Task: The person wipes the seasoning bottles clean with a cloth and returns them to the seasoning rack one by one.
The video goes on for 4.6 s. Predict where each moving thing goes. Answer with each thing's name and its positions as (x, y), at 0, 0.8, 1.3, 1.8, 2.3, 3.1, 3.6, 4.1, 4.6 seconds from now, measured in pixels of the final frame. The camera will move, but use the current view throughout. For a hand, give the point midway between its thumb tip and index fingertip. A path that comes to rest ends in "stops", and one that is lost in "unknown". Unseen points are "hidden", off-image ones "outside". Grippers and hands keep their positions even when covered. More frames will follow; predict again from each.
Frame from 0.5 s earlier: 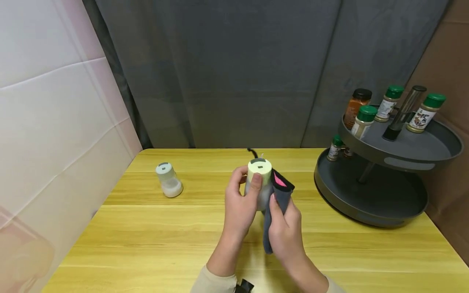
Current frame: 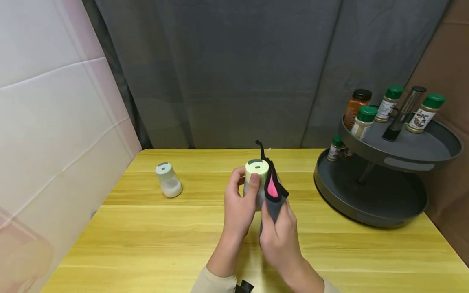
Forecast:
yellow-capped seasoning shaker: (256, 182) (251, 181) (257, 181) (250, 181) (243, 176) (255, 183) (253, 180) (249, 178) (244, 176)
gray and pink cleaning cloth: (273, 195) (277, 205) (287, 202) (282, 202) (275, 207) (287, 189) (286, 190) (282, 192) (278, 198)
left hand: (249, 171) (239, 164) (242, 168) (236, 169) (229, 166) (237, 173) (236, 171) (234, 168) (229, 165)
right hand: (257, 189) (269, 186) (282, 180) (277, 180) (269, 182) (279, 171) (279, 173) (274, 169) (271, 170)

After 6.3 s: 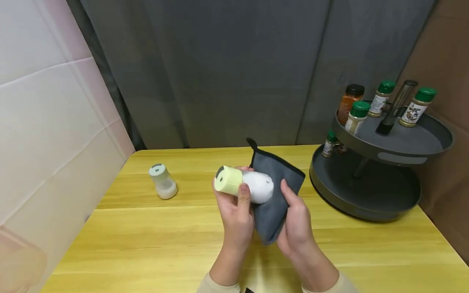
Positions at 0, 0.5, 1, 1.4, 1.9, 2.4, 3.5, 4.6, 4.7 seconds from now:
yellow-capped seasoning shaker: (244, 184) (245, 179) (248, 172) (247, 173) (239, 170) (239, 170) (237, 170) (243, 177) (242, 176)
left hand: (229, 172) (232, 169) (233, 161) (230, 163) (224, 160) (224, 162) (222, 158) (227, 163) (227, 163)
right hand: (265, 171) (266, 172) (274, 168) (274, 167) (268, 172) (269, 171) (261, 175) (274, 166) (270, 166)

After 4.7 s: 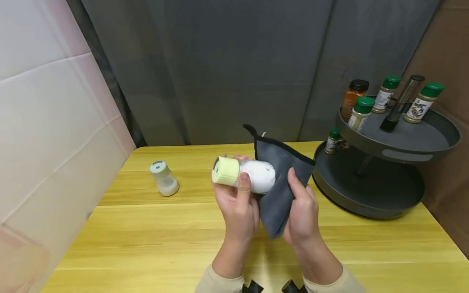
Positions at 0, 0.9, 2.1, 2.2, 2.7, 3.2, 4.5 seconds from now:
yellow-capped seasoning shaker: (243, 174) (249, 176) (234, 171) (235, 170) (239, 172) (244, 171) (238, 172)
gray and pink cleaning cloth: (281, 183) (287, 183) (274, 191) (278, 188) (281, 186) (283, 185) (281, 190)
right hand: (272, 163) (275, 162) (262, 167) (265, 165) (268, 165) (271, 166) (277, 165)

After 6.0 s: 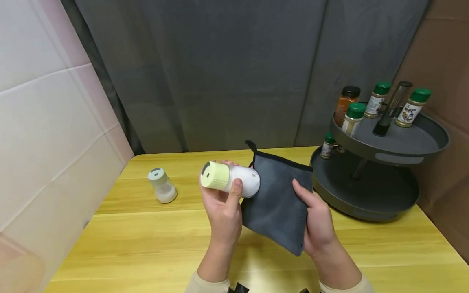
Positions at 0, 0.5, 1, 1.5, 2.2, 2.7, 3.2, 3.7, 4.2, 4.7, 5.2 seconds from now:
yellow-capped seasoning shaker: (230, 179) (224, 185) (258, 175) (313, 152) (326, 157) stops
gray and pink cleaning cloth: (278, 199) (302, 210) (320, 224) (335, 232) (337, 237) (330, 223) (312, 202) (308, 203) (310, 205) stops
left hand: (221, 168) (218, 175) (254, 166) (306, 144) (317, 150) (296, 140) (236, 175) (218, 184) (207, 181) (147, 174) (153, 180)
right hand: (278, 178) (289, 192) (304, 204) (318, 211) (322, 212) (319, 198) (308, 183) (304, 183) stops

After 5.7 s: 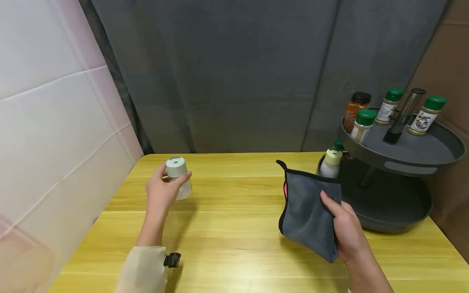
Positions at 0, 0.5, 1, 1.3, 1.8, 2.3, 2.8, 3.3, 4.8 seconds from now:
pale green-capped seasoning shaker: (179, 177) (245, 202) (245, 196) (254, 200) (254, 196) (250, 198) (251, 189) (252, 185) (254, 192)
gray and pink cleaning cloth: (311, 212) (285, 202) (263, 194) (265, 188) (268, 186) (263, 190) (268, 186) (260, 172) (259, 176)
left hand: (176, 168) (246, 195) (245, 197) (250, 199) (250, 195) (248, 198) (250, 188) (250, 182) (249, 192)
right hand: (306, 190) (272, 190) (251, 194) (250, 188) (252, 187) (250, 187) (254, 181) (250, 170) (246, 177)

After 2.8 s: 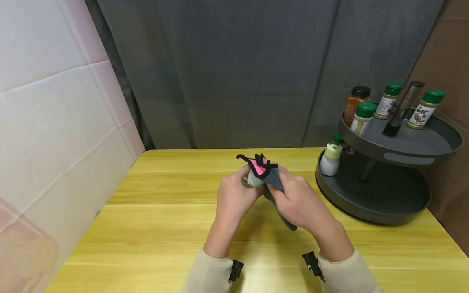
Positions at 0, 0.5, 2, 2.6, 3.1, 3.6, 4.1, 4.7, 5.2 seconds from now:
pale green-capped seasoning shaker: (253, 181) (255, 177) (255, 184) (249, 181) (248, 173) (249, 173) (263, 179) (258, 175) (256, 176)
gray and pink cleaning cloth: (270, 178) (262, 164) (260, 168) (271, 186) (278, 192) (280, 191) (284, 175) (278, 192) (270, 165)
left hand: (251, 180) (252, 175) (250, 185) (249, 170) (238, 162) (242, 166) (258, 169) (253, 165) (252, 166)
right hand: (256, 174) (252, 162) (248, 170) (256, 170) (276, 170) (275, 171) (269, 165) (262, 169) (257, 163)

